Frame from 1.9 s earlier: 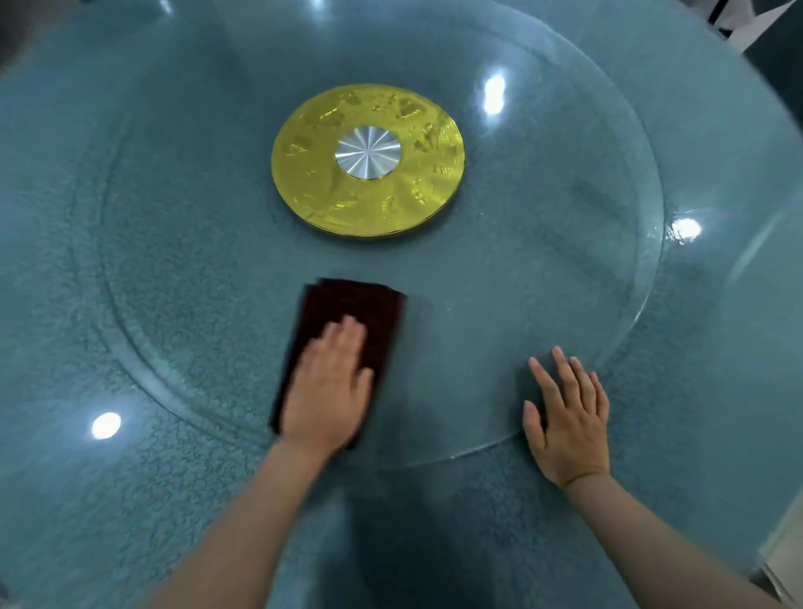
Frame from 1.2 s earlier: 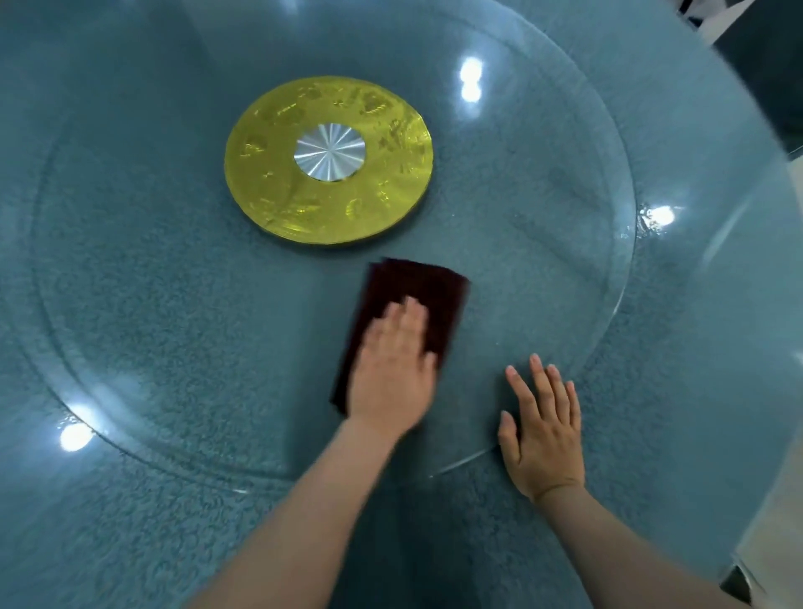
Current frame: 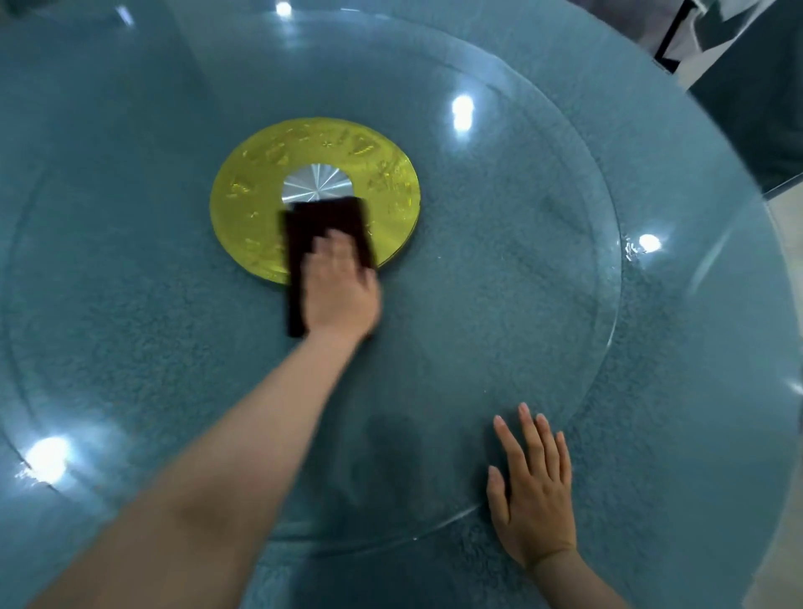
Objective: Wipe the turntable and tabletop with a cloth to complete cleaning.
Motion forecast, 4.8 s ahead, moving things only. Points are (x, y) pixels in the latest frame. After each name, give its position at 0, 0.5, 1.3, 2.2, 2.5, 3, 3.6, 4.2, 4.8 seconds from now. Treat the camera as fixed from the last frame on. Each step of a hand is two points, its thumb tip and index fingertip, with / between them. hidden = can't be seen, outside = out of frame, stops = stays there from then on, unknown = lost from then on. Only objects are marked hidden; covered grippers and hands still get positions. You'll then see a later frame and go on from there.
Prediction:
dark red cloth: (329, 264) (238, 228) (261, 244) (194, 333) (360, 393) (119, 422) (347, 532) (250, 519) (78, 459)
glass turntable with gold center: (316, 191) (316, 191) (316, 191) (313, 197) (311, 199) (307, 203) (305, 204) (305, 204) (311, 199)
left hand: (364, 273)/(332, 242) (272, 231)/(240, 206) (291, 251)/(268, 221) (229, 337)/(205, 305) (384, 428)/(371, 373) (142, 435)/(126, 397) (361, 554)/(358, 489) (264, 539)/(263, 477) (91, 485)/(65, 449)
right hand: (496, 460)/(500, 419) (490, 470)/(499, 420) (487, 472)/(493, 424) (477, 535)/(485, 468) (429, 571)/(446, 494) (422, 592)/(414, 516) (422, 582)/(429, 506) (407, 587)/(392, 525) (449, 517)/(473, 457)

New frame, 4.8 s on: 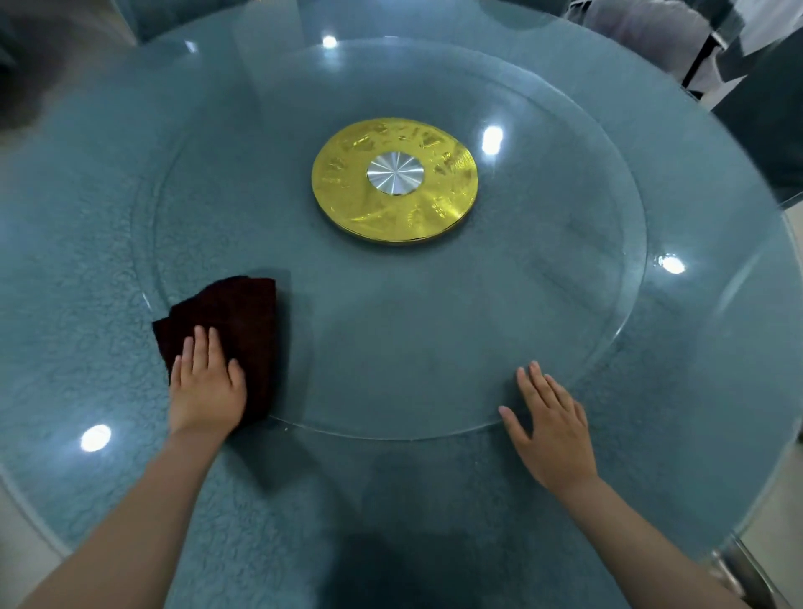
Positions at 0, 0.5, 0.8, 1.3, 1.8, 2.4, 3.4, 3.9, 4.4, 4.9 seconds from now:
dark red cloth: (222, 348) (405, 377) (251, 332) (357, 358) (347, 359) (262, 310) (387, 257) (316, 208) (466, 236) (372, 217)
left hand: (234, 364)/(210, 342) (412, 391)/(400, 352) (268, 337)/(247, 315) (376, 369)/(372, 334) (369, 370)/(359, 332) (285, 315)/(264, 293) (408, 265)/(393, 239) (333, 216)/(314, 195) (475, 245)/(471, 226) (392, 224)/(377, 202)
right hand: (506, 407)/(523, 371) (509, 398)/(500, 388) (489, 400)/(479, 390) (498, 388)/(495, 360) (507, 385)/(506, 354) (507, 387)/(505, 354) (504, 388)/(502, 354) (505, 389)/(502, 354) (504, 389)/(505, 351) (502, 391)/(501, 358)

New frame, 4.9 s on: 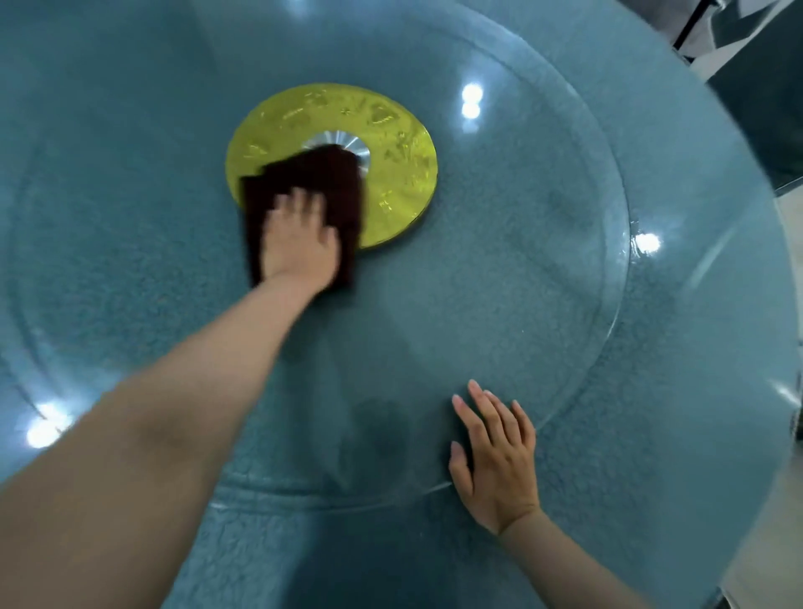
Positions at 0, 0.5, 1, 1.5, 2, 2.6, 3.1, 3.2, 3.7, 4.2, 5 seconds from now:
dark red cloth: (302, 220) (275, 271) (382, 274) (140, 283) (436, 340) (361, 399) (120, 393) (121, 391) (241, 401) (374, 447) (336, 438)
left hand: (328, 230)/(310, 200) (292, 284)/(280, 248) (401, 290)/(391, 252) (170, 295)/(146, 265) (442, 358)/(445, 317) (379, 415)/(373, 366) (146, 405)/(123, 370) (162, 400)/(134, 366) (254, 419)/(242, 374) (386, 470)/(391, 416) (343, 454)/(341, 401)
right hand: (456, 444)/(457, 400) (493, 428)/(508, 383) (438, 480)/(431, 432) (444, 477)/(433, 433) (450, 473)/(439, 430) (457, 468)/(446, 426) (436, 478)/(427, 436) (414, 487)/(408, 440) (485, 447)/(498, 400) (443, 478)/(447, 438) (445, 484)/(428, 446)

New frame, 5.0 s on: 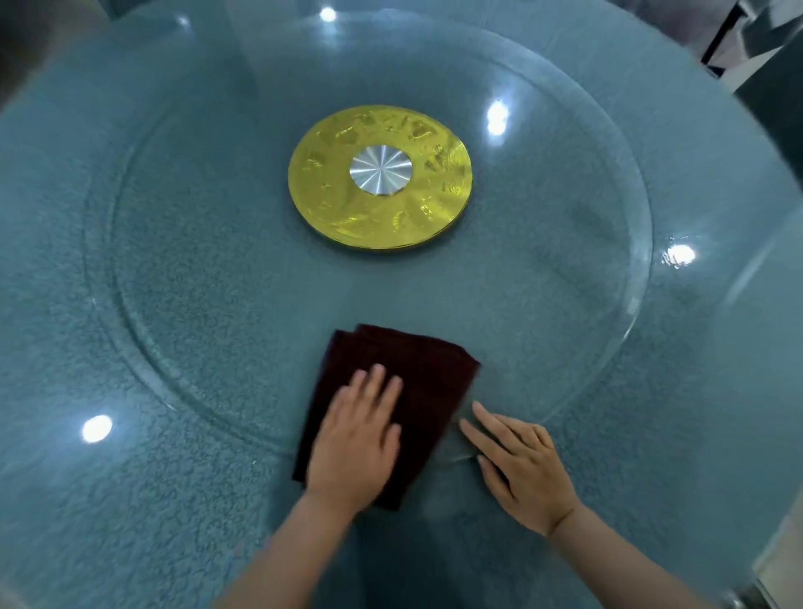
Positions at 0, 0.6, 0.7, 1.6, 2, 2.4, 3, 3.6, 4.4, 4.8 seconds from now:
dark red cloth: (383, 412) (443, 265) (503, 308) (412, 368) (301, 343) (437, 451) (342, 370) (479, 389) (230, 551) (195, 512)
left hand: (389, 426)/(386, 380) (455, 278)/(448, 247) (510, 326)/(510, 292) (418, 384)/(417, 344) (325, 354)/(311, 321) (446, 481)/(456, 431) (347, 364)/(324, 326) (503, 412)/(500, 356) (251, 556)/(240, 495) (246, 466)/(209, 430)
right hand: (482, 455)/(465, 421) (474, 461)/(459, 422) (474, 461)/(459, 422) (510, 481)/(495, 435) (555, 542)/(565, 495) (551, 547)/(571, 496) (524, 460)/(543, 403) (510, 491)/(515, 430) (497, 517)/(507, 466) (499, 515)/(512, 469)

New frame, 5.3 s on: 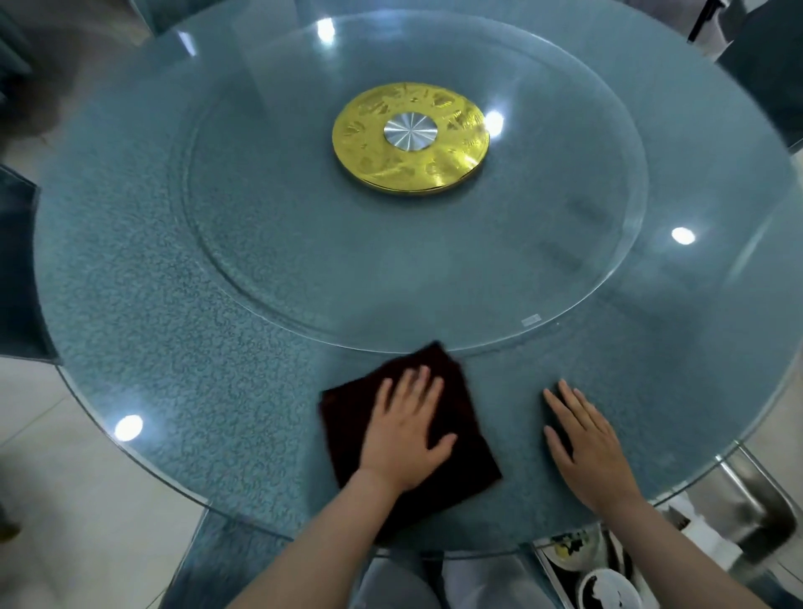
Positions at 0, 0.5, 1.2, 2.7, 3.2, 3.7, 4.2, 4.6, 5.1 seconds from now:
dark red cloth: (408, 437) (358, 419) (298, 470) (429, 467) (502, 459) (564, 382) (479, 430) (695, 405) (687, 409)
left hand: (446, 438)/(430, 385) (399, 401)/(373, 364) (328, 481)/(337, 429) (474, 488)/(449, 429) (429, 443)/(430, 403) (406, 441)/(390, 402) (399, 441)/(388, 400) (405, 446)/(391, 411) (407, 441)/(393, 404)
right hand: (549, 429)/(546, 392) (553, 429)/(549, 394) (609, 488)/(608, 447) (606, 486)/(610, 443) (468, 488)/(475, 438) (528, 397)/(535, 358) (438, 463)/(444, 411) (647, 384)/(675, 364) (643, 421)/(650, 381)

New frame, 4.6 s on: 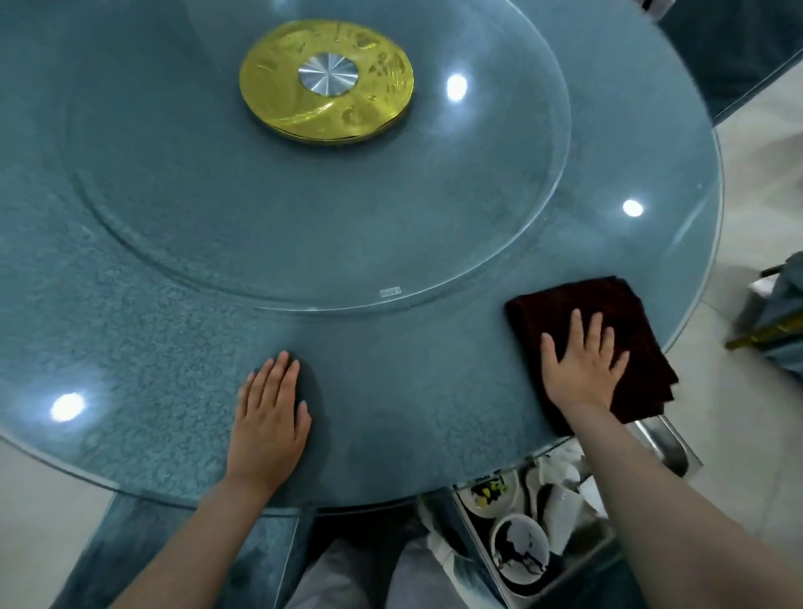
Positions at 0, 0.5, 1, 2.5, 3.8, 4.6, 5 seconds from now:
dark red cloth: (590, 355) (582, 359) (364, 437) (111, 452) (36, 456) outside (36, 419)
left hand: (300, 404)/(290, 370) (302, 399)/(292, 362) (276, 402)/(274, 363) outside outside outside outside
right hand: (548, 337)/(578, 318) (541, 372)/(553, 334) (336, 491)/(326, 431) (76, 504)/(57, 448) outside/(56, 412) outside (21, 384)/(84, 382)

